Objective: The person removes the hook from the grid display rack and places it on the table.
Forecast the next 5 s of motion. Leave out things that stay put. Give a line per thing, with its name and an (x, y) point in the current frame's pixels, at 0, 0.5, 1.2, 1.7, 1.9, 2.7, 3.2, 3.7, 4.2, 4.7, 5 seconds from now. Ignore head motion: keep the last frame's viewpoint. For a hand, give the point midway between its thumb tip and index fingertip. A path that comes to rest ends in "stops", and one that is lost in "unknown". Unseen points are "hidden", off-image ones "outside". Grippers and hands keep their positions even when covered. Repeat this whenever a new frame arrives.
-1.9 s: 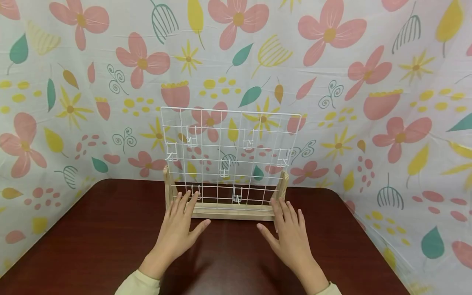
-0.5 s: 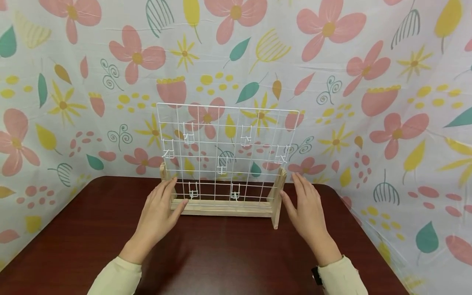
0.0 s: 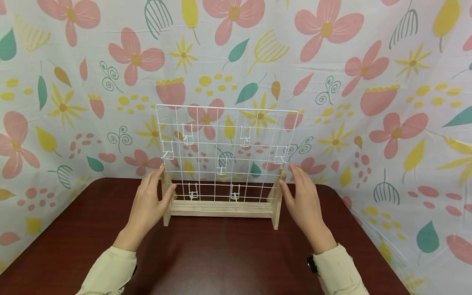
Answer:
white wire hook: (281, 156) (281, 156) (281, 156) (281, 156) (281, 156) (281, 156) (281, 152) (282, 150) (288, 151) (290, 156) (290, 159)
left hand: (177, 177) (169, 166) stops
right hand: (293, 174) (297, 164) (292, 159) (291, 159) (291, 157) (290, 159) (290, 156) (290, 154) (297, 157) (300, 163) (301, 168)

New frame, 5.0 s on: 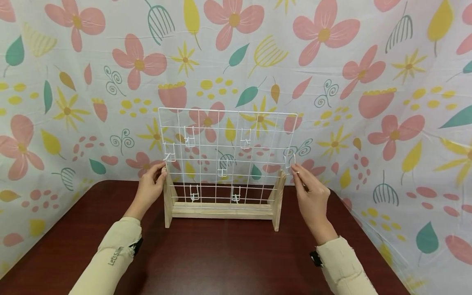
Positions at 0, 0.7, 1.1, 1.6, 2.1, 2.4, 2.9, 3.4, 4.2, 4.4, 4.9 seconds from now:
white wire hook: (290, 161) (278, 175) (272, 182) (269, 192) (264, 201) (261, 205) (259, 213) (259, 222) (259, 224) stops
right hand: (300, 169) (290, 183) (283, 190) (283, 202) (276, 211) (274, 214) (270, 221) (269, 227) (269, 232) (269, 233) (268, 237)

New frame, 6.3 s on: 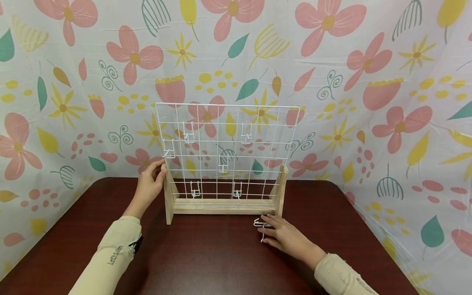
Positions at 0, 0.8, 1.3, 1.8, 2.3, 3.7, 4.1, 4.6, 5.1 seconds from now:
right hand: (269, 235) (271, 219) (270, 204) (270, 183) (265, 158) (253, 134) stops

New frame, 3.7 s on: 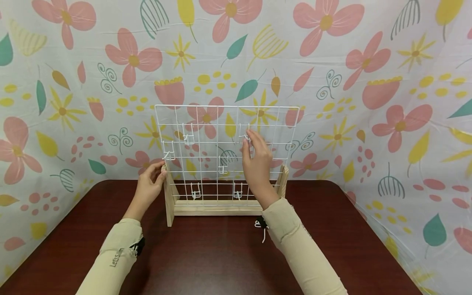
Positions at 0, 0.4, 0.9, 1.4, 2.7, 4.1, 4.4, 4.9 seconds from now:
white wire hook: (245, 134) (245, 134) (245, 130) (248, 130) (259, 153) (251, 180) (247, 185) (244, 192)
right hand: (253, 135) (252, 134) (252, 131) (255, 133) (267, 157) (261, 185) (258, 191) (254, 199)

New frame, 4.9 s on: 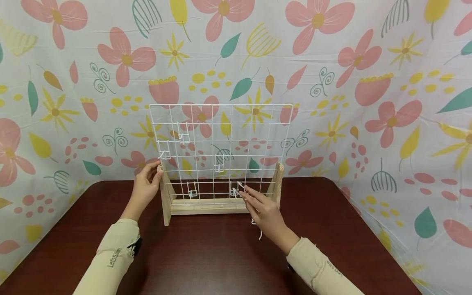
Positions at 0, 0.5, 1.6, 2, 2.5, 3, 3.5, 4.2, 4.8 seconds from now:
white wire hook: (240, 190) (236, 197) (232, 211) (233, 214) (234, 218) (234, 219) (233, 220) stops
right hand: (250, 197) (246, 204) (243, 218) (243, 219) (243, 222) (242, 223) (241, 228) (240, 234) (239, 235)

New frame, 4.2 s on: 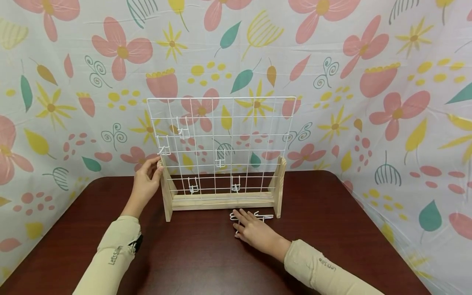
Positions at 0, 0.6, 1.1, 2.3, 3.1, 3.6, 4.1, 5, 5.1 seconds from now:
right hand: (242, 230) (242, 230) (240, 226) (247, 193) (244, 189) stops

